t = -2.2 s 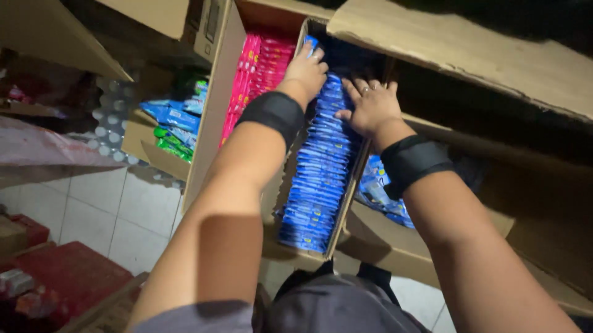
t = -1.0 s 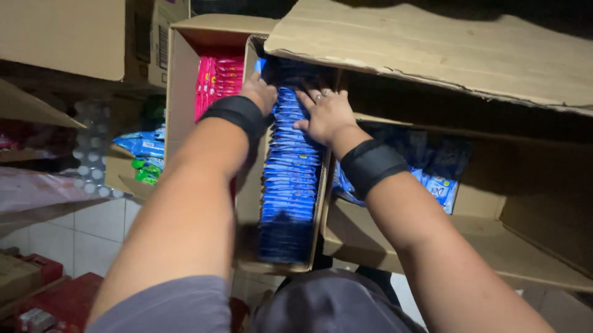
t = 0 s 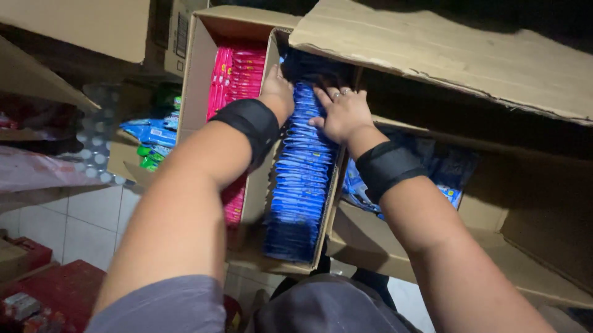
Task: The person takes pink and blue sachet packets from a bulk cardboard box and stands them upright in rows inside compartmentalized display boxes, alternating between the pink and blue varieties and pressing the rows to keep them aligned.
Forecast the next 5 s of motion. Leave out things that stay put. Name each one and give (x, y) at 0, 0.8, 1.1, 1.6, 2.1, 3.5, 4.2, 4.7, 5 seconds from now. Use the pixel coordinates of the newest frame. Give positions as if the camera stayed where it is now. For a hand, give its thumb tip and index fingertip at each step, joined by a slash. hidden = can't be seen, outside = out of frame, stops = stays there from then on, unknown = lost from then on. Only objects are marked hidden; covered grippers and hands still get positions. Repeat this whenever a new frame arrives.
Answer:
folded bundle of blue sachets: (282, 65) (283, 66) (281, 68) (278, 72) hidden (289, 83) (287, 83) (291, 76) (289, 74)
left hand: (289, 98)/(286, 82) (282, 105)/(294, 91) (282, 118)/(294, 96) (287, 105)/(286, 91) (292, 100)/(295, 76) (286, 128)/(284, 125) (290, 123)/(289, 120) (289, 118)/(288, 115) (293, 113)/(292, 110)

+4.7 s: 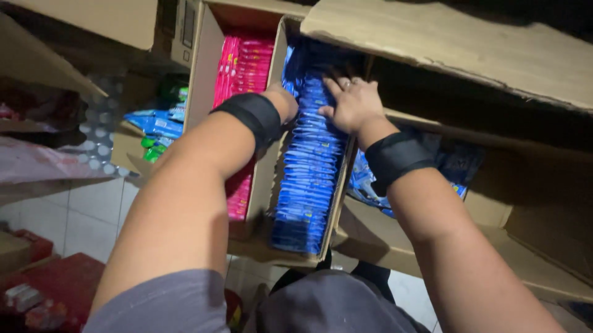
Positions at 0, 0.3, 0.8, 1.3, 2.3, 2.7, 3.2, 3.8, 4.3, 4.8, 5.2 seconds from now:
folded bundle of blue sachets: (292, 71) (290, 70) (253, 48) stops
left hand: (290, 111)/(289, 109) (293, 107)/(292, 105) (308, 126)/(289, 95) (269, 121)/(251, 110) (257, 145)/(250, 140) (298, 65)/(292, 75) (301, 52)/(286, 40) (304, 29)/(295, 46) (330, 110)/(309, 63) (306, 152)/(295, 114) (314, 151)/(295, 112)
right hand: (318, 115)/(326, 80) (318, 115)/(326, 79) (391, 156)/(396, 126) (502, 206)/(511, 188) (429, 196)/(433, 177) (411, 204)/(416, 188) (428, 219)/(432, 206) (426, 219)/(430, 207) (422, 171)/(426, 153) (388, 161)/(388, 156) (380, 168)/(378, 166)

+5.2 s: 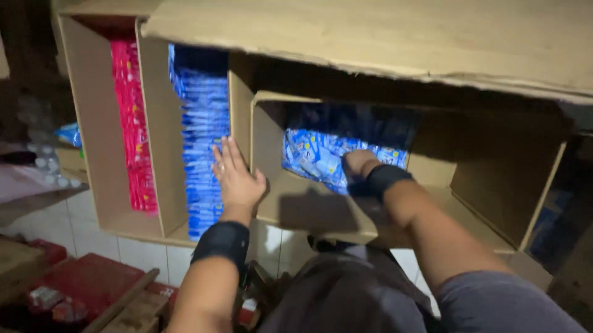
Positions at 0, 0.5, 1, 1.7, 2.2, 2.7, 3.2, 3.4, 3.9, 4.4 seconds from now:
long strip of blue sachets: (361, 166) (350, 167) (328, 180) (266, 267) (236, 303) (255, 324) (243, 306) (250, 262) (266, 195) (293, 305)
left hand: (257, 173)/(227, 139) (265, 166)/(232, 130) (277, 159)/(245, 123) (225, 250)/(247, 220) outside (288, 310)/(275, 259) (208, 307)/(216, 309) outside (192, 160)/(192, 151) (303, 301)/(302, 264)
right hand: (348, 166)/(348, 163) (349, 171)/(347, 158) (376, 184)/(373, 172) (297, 291)/(272, 287) (267, 259)/(274, 214) outside (278, 305)/(280, 248) (304, 237)/(295, 215) (375, 243)/(367, 227) (289, 307)/(296, 294)

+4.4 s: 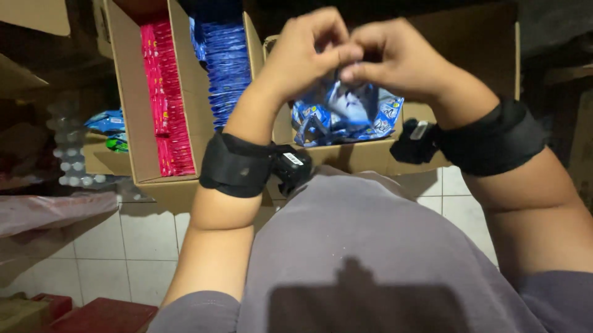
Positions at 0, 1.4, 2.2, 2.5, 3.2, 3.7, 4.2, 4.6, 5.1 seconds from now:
long strip of blue sachets: (347, 97) (347, 87) (356, 55) (333, 57) (282, 66) (285, 75) (281, 77) (284, 75) (235, 38)
left hand: (357, 56)/(348, 43) (342, 81)/(339, 77) (317, 46)/(330, 66) (323, 56)/(324, 37) (269, 44)/(256, 36) (271, 48)/(266, 41) (269, 38)/(266, 26) (276, 38)/(267, 30) (211, 13)/(223, 7)
right hand: (346, 81)/(349, 71) (356, 88)/(352, 66) (338, 91)/(318, 83) (327, 115)/(310, 110) (305, 40)/(310, 15) (305, 50)/(302, 36) (300, 40)/(296, 27) (291, 32)/(294, 27) (287, 84)/(274, 19)

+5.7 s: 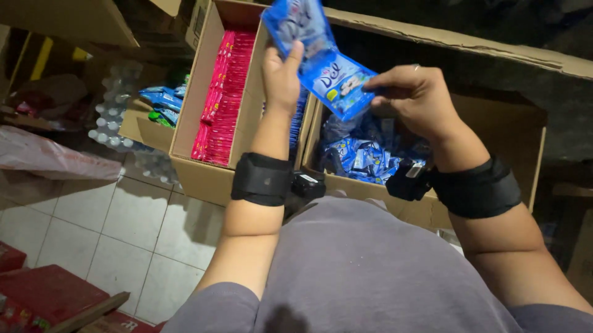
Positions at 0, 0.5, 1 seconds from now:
long strip of blue sachets: (320, 60) (372, 89) (366, 94)
left hand: (297, 45)/(298, 37) (352, 81)/(376, 52) (365, 60)/(367, 52)
right hand: (372, 105)/(369, 86) (386, 75)/(401, 72) (378, 59)/(402, 44)

